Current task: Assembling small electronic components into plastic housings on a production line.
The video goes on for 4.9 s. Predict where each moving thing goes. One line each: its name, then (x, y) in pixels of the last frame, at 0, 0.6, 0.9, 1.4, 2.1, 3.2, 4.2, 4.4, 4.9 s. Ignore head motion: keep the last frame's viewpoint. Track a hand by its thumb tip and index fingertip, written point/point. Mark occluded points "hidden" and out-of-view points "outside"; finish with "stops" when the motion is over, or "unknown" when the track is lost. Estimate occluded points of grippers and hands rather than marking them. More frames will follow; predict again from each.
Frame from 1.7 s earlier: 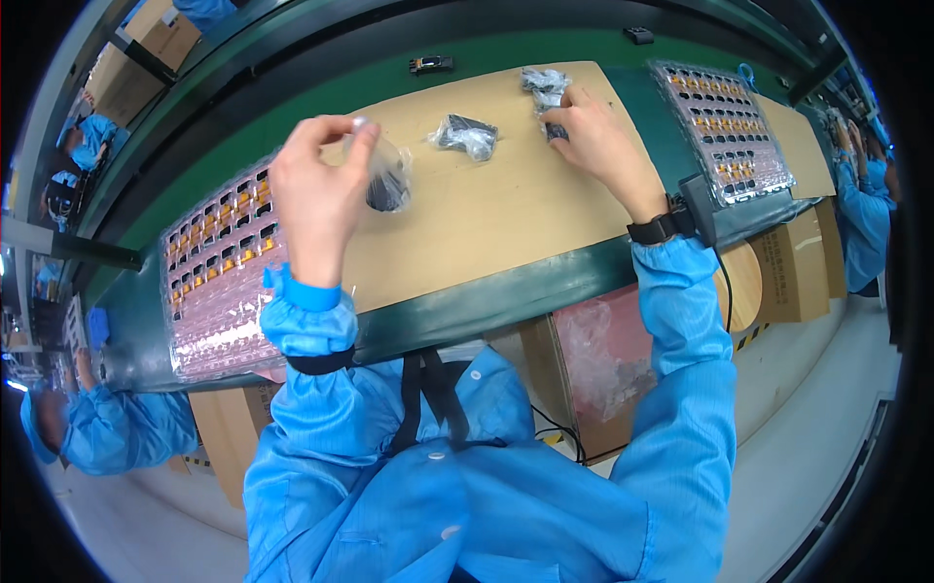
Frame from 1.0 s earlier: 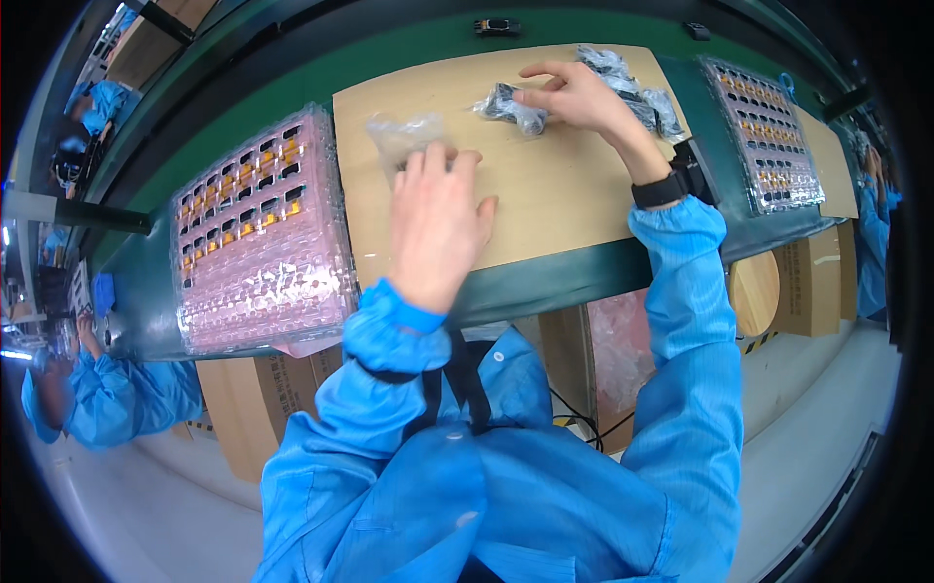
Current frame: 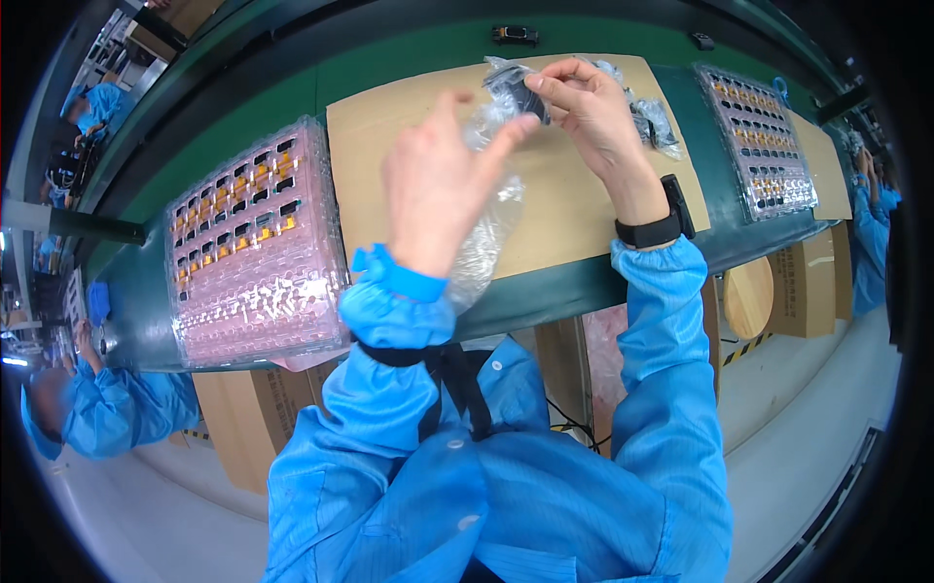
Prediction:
black plastic housing: (518, 93) (529, 101) hidden hidden hidden hidden (418, 132) stops
black plastic housing: (655, 124) (655, 124) (655, 124) (663, 118) (461, 50) (514, 155) stops
black plastic housing: hidden hidden hidden (610, 92) (610, 92) (558, 66) (517, 46) (538, 85) (534, 82)
black plastic housing: hidden hidden (628, 122) (628, 122) (628, 122) (628, 122) (628, 122) (631, 121) (645, 137)
clear plastic bags: (485, 240) (485, 247) (500, 232) (514, 187) (437, 230) (404, 189) (491, 138) (474, 165) (518, 73)
clear plastic bag: (505, 95) (518, 101) (534, 120) hidden hidden hidden hidden hidden hidden
left hand: (487, 115)/(467, 123) (508, 155)/(471, 117) (529, 146)/(489, 99) (493, 116)/(495, 110) (441, 93)/(410, 113) (365, 80)/(359, 89) (523, 67)/(495, 66) (517, 63)/(502, 71) (504, 69)/(530, 49)
right hand: (539, 80)/(543, 78) (529, 95)/(537, 73) (515, 85)/(522, 65) (672, 107)/(675, 99) (485, 28)/(485, 18) (596, 29)/(595, 35) (577, 33)/(567, 25) (624, 112)/(621, 85) (648, 130)/(651, 122)

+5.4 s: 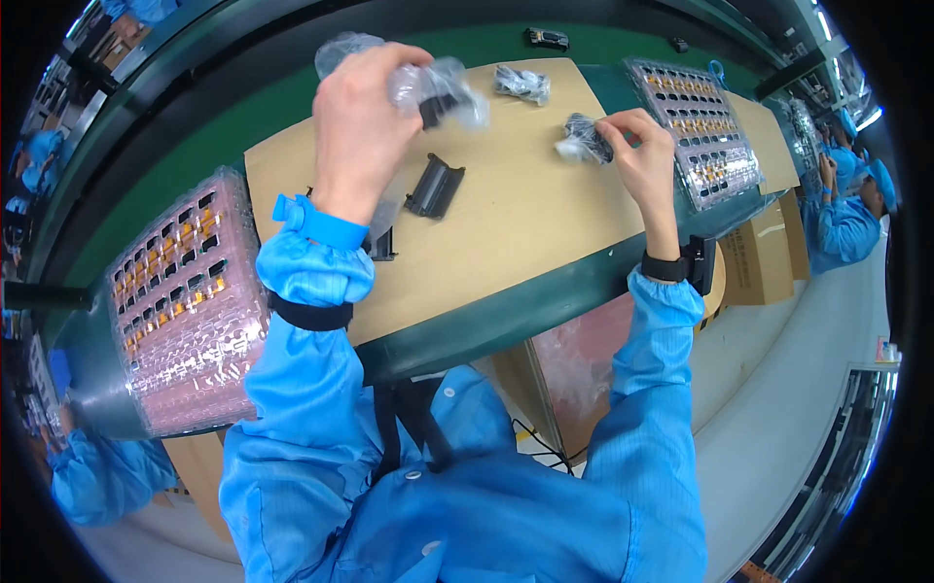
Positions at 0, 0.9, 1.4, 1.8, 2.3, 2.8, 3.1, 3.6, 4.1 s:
black plastic housing: (436, 105) (457, 92) (439, 106) (447, 143) (443, 150) stops
black plastic housing: (588, 138) (627, 122) (626, 153) (565, 182) stops
black plastic housing: (522, 85) (522, 85) (522, 85) (522, 85) (522, 85) (543, 80) (537, 83) (541, 111) (543, 133)
clear plastic bags: (384, 146) (401, 177) (385, 197) (386, 160) (459, 211) (422, 236) (468, 207) (472, 154) (482, 163)
clear plastic bag: (582, 140) (618, 119) (620, 149) (599, 154) (481, 124) hidden hidden hidden hidden
left hand: (415, 75)/(419, 64) (433, 59)/(408, 77) (414, 77)/(406, 67) (397, 49)/(396, 41) (444, 155)/(436, 135) (421, 180)/(397, 186) (505, 112)/(470, 118) (480, 83)/(468, 86) (497, 77)/(479, 77)
right hand: (615, 123)/(615, 119) (634, 118)/(644, 121) (634, 124)/(642, 120) (634, 126)/(639, 120) (554, 96)/(539, 76) (541, 90)/(545, 83) (542, 57)/(532, 52) (575, 48)/(577, 55) (542, 69)/(538, 65)

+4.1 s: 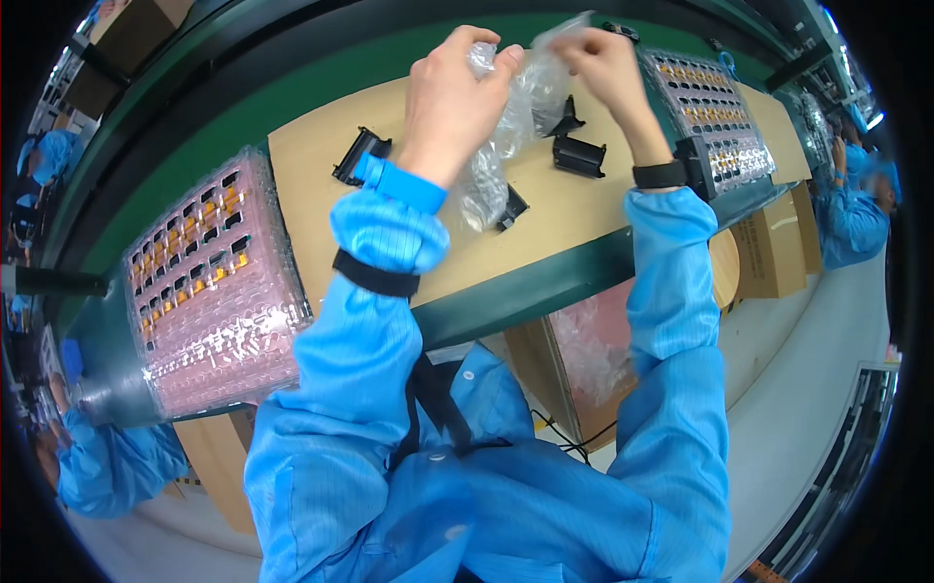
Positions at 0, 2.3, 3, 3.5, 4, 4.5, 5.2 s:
black plastic housing: (360, 156) (360, 156) (360, 156) (360, 156) (363, 165) (340, 174) (348, 277)
small display module with orange flex cable: hidden (154, 339) (154, 339) (154, 339) (154, 339) (149, 354) (149, 358)
left hand: (516, 56)/(499, 57) (278, 552)/(299, 560) (260, 538)/(266, 523) outside unknown

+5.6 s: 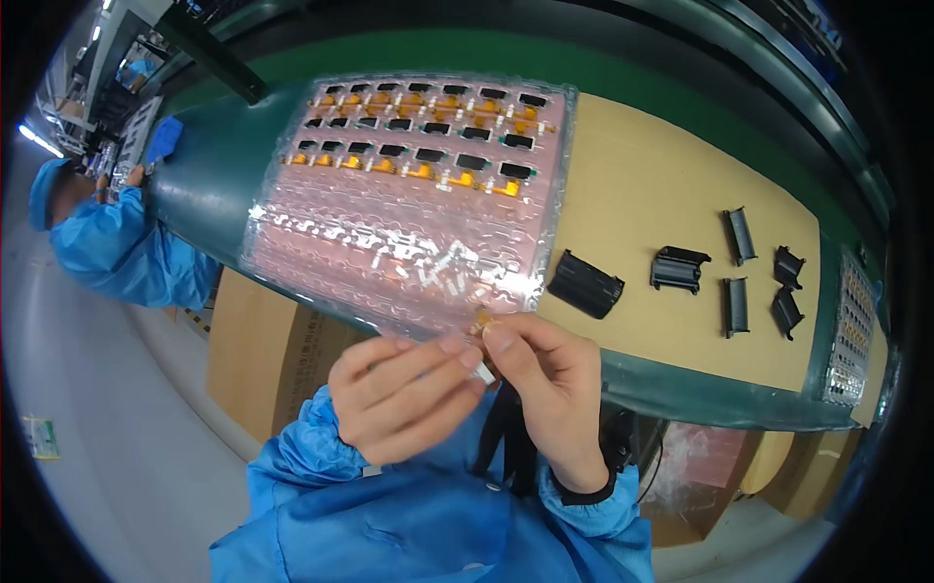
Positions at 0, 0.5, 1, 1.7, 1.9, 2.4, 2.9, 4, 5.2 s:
black plastic housing: (585, 284) (585, 284) (585, 284) (585, 284) (590, 285) (606, 289) (600, 309) (602, 297) (589, 299)
small display module with orange flex cable: (482, 350) (558, 369) (545, 374) (628, 395) (630, 387) (602, 376) (573, 376) (586, 328) (573, 333)
left hand: (448, 388)/(466, 385) (536, 380)/(544, 360) (527, 379)/(531, 365) (580, 303)/(611, 268) (585, 311)/(609, 282) (565, 319)/(563, 242) (550, 358)/(561, 317) (542, 328)/(517, 242) (516, 308)/(500, 225)
right hand: (499, 339)/(478, 334) (580, 354)/(561, 362) (561, 359)/(546, 369) (633, 388)/(634, 385) (646, 382)/(637, 381) (634, 372)/(611, 366) (590, 367)/(576, 363) (586, 368)/(628, 294) (632, 321)/(612, 311)

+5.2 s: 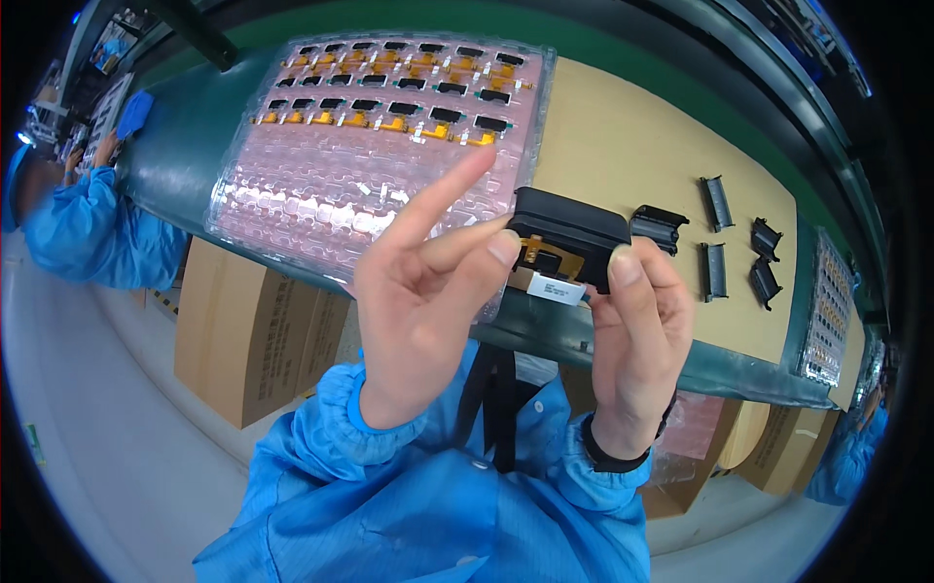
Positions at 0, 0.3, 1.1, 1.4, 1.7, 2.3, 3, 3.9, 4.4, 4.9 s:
black plastic housing: (569, 238) (561, 243) (558, 262) (563, 256) (585, 263) (566, 269) (565, 273) (562, 264) (558, 252) (560, 268)
small display module with orange flex cable: (553, 275) (551, 277) (553, 292) (552, 277) (574, 278) (565, 277) (559, 280) (557, 278) (557, 280) (566, 286)
left hand: (495, 242)/(475, 160) (518, 247)/(488, 167) (519, 247)/(490, 180) (510, 249)/(515, 217) (525, 262)/(521, 227) (526, 303)/(532, 297) (495, 306)/(519, 291) (508, 248)/(530, 216) (520, 279)/(538, 217) (538, 289)/(521, 203)
right hand: (616, 256)/(595, 248) (620, 243)/(586, 259) (624, 258)/(588, 275) (590, 273)/(581, 256) (574, 298)/(592, 269) (571, 300)/(592, 292) (557, 299)/(581, 291) (580, 318)/(635, 299) (575, 305)/(590, 275) (585, 300)/(617, 263)

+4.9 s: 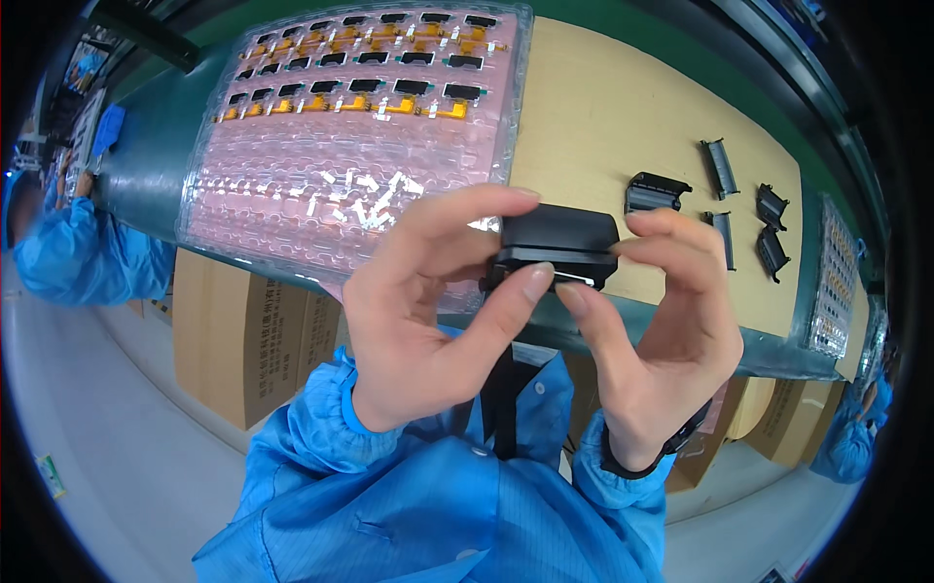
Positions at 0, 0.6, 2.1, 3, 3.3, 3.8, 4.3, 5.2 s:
black plastic housing: (657, 194) (657, 194) (657, 194) (592, 174) (596, 191) stops
black plastic housing: (556, 246) (540, 233) (636, 25) stops
small display module with orange flex cable: (562, 277) (543, 259) hidden hidden hidden hidden hidden hidden
small display module with orange flex cable: (409, 95) (409, 95) (409, 95) (419, 99) (443, 76) (498, 297) (481, 263) (471, 273)
left hand: (529, 281)/(504, 182) (521, 256)/(460, 159) (273, 201)/(264, 188) (403, 89)/(385, 85) (418, 77)/(401, 70) (442, 327)/(474, 324) (431, 293)/(434, 263) (418, 269)/(420, 252)
right hand: (584, 292)/(620, 248) (575, 263)/(571, 250) (678, 31)/(677, 29) (612, 207)/(603, 177) (593, 246)/(582, 244) (509, 274)/(475, 286) (501, 247)/(486, 238) (495, 266)/(489, 259)

